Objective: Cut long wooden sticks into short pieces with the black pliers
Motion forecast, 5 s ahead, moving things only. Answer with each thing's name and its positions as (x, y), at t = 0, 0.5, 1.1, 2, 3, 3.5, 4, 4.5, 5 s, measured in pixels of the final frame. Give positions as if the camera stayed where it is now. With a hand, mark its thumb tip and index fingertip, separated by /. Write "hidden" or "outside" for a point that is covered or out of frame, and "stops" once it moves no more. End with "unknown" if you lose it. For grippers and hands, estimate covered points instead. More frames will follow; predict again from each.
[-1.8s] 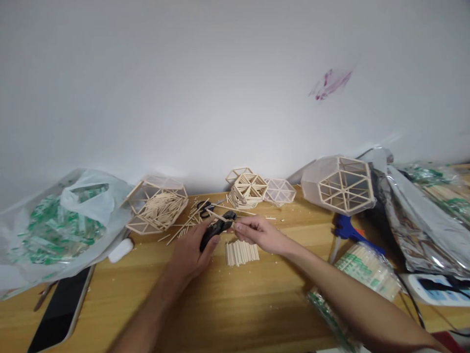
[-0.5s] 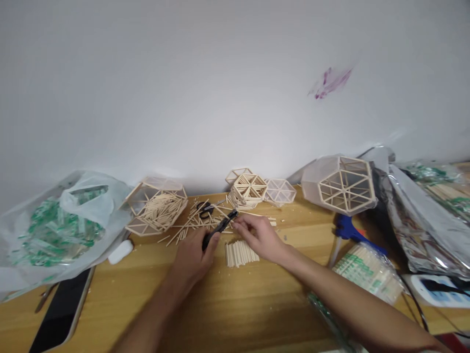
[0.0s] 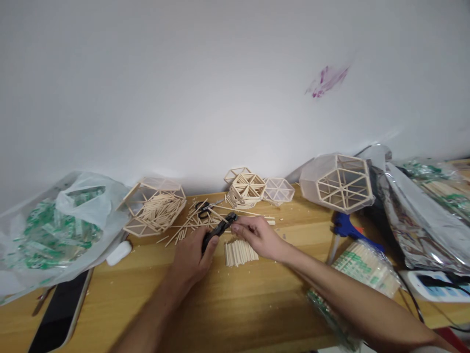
black pliers: (220, 228) (220, 231) (220, 227) (201, 220) (207, 220) (207, 221) (171, 219) (173, 220) (176, 220)
short wooden stick: (234, 225) (233, 229) (235, 232) (247, 235) (244, 252) (251, 253) (257, 252) (258, 252) (249, 252)
left hand: (215, 236)/(212, 240) (212, 238)/(212, 244) (210, 233)/(205, 246) (192, 221)/(201, 242) (199, 225)/(202, 244) (197, 224)/(203, 242) (165, 209)/(182, 232) (167, 210)/(183, 233) (169, 210)/(186, 232)
right hand: (232, 226)/(241, 239) (233, 232)/(237, 241) (230, 232)/(230, 240) (246, 230)/(247, 220) (252, 259)/(245, 240) (250, 261)/(243, 240) (265, 259)/(251, 239) (268, 258)/(254, 239) (255, 257)/(244, 236)

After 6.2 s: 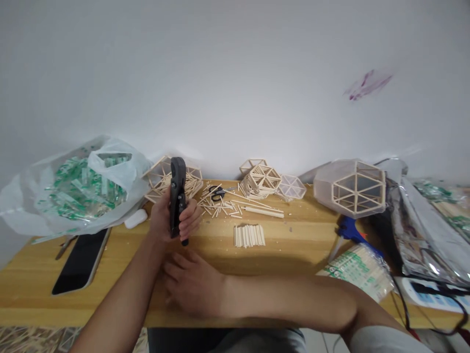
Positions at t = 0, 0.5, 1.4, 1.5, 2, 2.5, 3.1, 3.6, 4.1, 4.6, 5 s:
black pliers: (178, 195) (189, 197) (213, 197) (213, 197) (207, 196) (207, 196) (208, 200) (214, 203) (217, 201) (213, 199) (223, 203)
short wooden stick: (174, 272) (196, 276) (230, 211) (231, 209) (224, 205) (225, 206) (228, 207) (234, 210) (236, 211) (238, 210) (247, 199)
flat wooden measuring strip: (264, 212) (264, 212) (264, 212) (264, 212) (259, 206) (255, 210) (256, 210) (252, 212) (253, 212) (254, 212) (261, 200)
left hand: (172, 183)/(178, 217) (184, 185)/(195, 216) (223, 210)/(214, 218) (222, 209)/(217, 214) (219, 207)/(214, 209) (218, 207)/(214, 210) (218, 209)/(214, 211) (226, 213)/(223, 211) (230, 213)/(224, 215) (224, 208)/(222, 211) (221, 210)/(222, 195)
right hand: (162, 300)/(165, 280) (205, 276)/(208, 275) (237, 211)/(237, 214) (238, 212)/(239, 212) (253, 208)/(250, 209) (245, 211)/(239, 211) (244, 212)/(239, 211) (241, 214)/(237, 214) (240, 215)/(236, 216) (241, 211)/(236, 213) (247, 207)/(241, 206)

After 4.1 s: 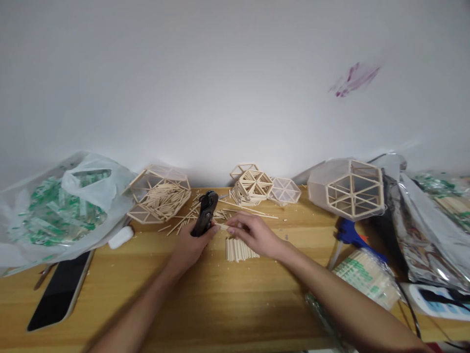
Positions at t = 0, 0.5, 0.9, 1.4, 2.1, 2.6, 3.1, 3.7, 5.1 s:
black pliers: (205, 214) (200, 212) (210, 216) (217, 221) (218, 219) (206, 209) (218, 216) (214, 215) (216, 219)
short wooden stick: (222, 226) (224, 224) (232, 214) (235, 214) (234, 214) (217, 202) (233, 213) stops
flat wooden measuring strip: (236, 230) (236, 230) (242, 219) hidden hidden (243, 215) hidden hidden hidden
left hand: (218, 227)/(213, 227) (211, 222)/(211, 224) (209, 224)/(210, 207) (215, 232)/(219, 210) (215, 227)/(218, 211) (202, 218)/(200, 230) (214, 223)/(208, 236) (209, 221)/(205, 232) (216, 227)/(209, 219)
right hand: (228, 229)/(225, 229) (229, 225)/(225, 226) (234, 221)/(229, 219) (237, 218)/(236, 232) (236, 217)/(235, 231) (243, 217)/(239, 214) (233, 217)/(235, 227) (236, 215)/(232, 218) (235, 220)/(232, 223)

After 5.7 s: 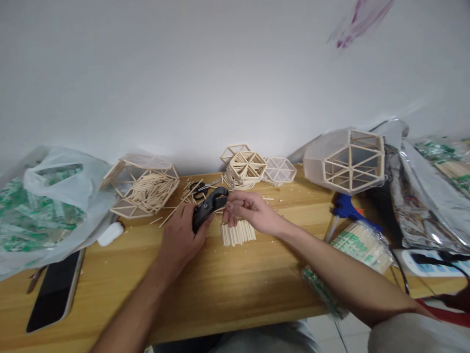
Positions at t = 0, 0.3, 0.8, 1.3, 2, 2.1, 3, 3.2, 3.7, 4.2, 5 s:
black pliers: (209, 207) (210, 207) (209, 208) (209, 208) (210, 209) (210, 208) (197, 201) (196, 200) (197, 201) (198, 202) (180, 197)
short wooden stick: (227, 203) (227, 201) (226, 203) (226, 205) (228, 209) (228, 210) (241, 225) (244, 226) (243, 232) (244, 235) (248, 235)
left hand: (208, 214)/(201, 211) (209, 215)/(201, 214) (207, 215)/(200, 216) (207, 216)/(200, 218) (209, 216)/(201, 214) (209, 216)/(201, 215) (200, 208)/(195, 215) (199, 208)/(195, 214) (201, 208)/(195, 216) (201, 209)/(196, 215) (187, 204)/(183, 219)
right hand: (225, 206)/(225, 211) (225, 206)/(225, 212) (225, 206)/(223, 211) (226, 206)/(223, 211) (226, 207)/(224, 215) (226, 207)/(222, 214) (243, 222)/(240, 208) (249, 230)/(246, 213) (251, 239)/(244, 219) (247, 243)/(237, 221) (268, 197)/(266, 199)

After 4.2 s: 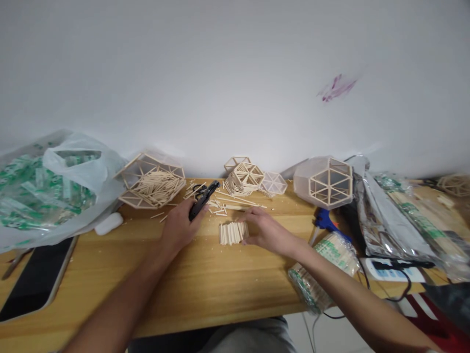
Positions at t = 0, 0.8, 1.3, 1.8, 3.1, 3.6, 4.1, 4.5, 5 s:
black pliers: (203, 200) (189, 193) (186, 194) (192, 198) (219, 208) stops
long wooden stick: (241, 202) (239, 202) (258, 205) (276, 228) (250, 214) (250, 213) (250, 213) (250, 215) (252, 219)
left hand: (206, 206)/(199, 212) (196, 200)/(189, 214) (192, 199)/(186, 212) (197, 202)/(193, 210) (218, 216)/(213, 212) (216, 213)/(214, 211) (215, 213)/(213, 211) (214, 212)/(207, 218) (213, 211)/(205, 221)
right hand: (243, 242)/(236, 222) (263, 204)/(261, 207) (273, 189)/(272, 190) (254, 180)/(253, 189) (234, 200)/(234, 214) (234, 198)/(234, 214) (234, 199)/(234, 214) (233, 199)/(231, 212) (232, 200)/(228, 211)

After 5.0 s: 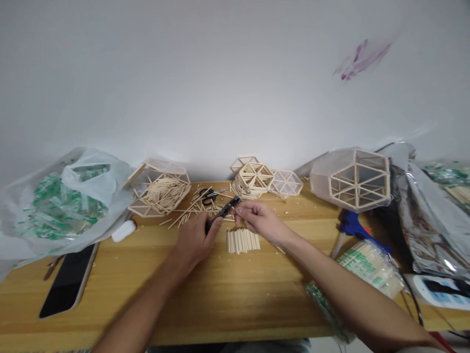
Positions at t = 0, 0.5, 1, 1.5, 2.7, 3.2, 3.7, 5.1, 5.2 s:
black pliers: (223, 212) (217, 207) (223, 211) (223, 212) (224, 213) (211, 206) (207, 208) (163, 202) (163, 202)
long wooden stick: (257, 229) (258, 229) (259, 224) (259, 224) (258, 223) (255, 223) (245, 241) (193, 206) (192, 206)
left hand: (218, 218)/(210, 228) (212, 214)/(205, 223) (219, 219)/(211, 218) (219, 220)/(211, 218) (218, 220)/(212, 223) (210, 212)/(208, 224) (211, 211)/(212, 225) (147, 206)/(177, 205) (146, 206)/(176, 205)
right hand: (234, 208)/(233, 218) (235, 208)/(232, 214) (237, 207)/(238, 212) (236, 209)/(238, 212) (235, 211)/(237, 211) (236, 209)/(233, 205) (243, 200)/(244, 199) (247, 212)/(238, 207) (246, 212)/(237, 207)

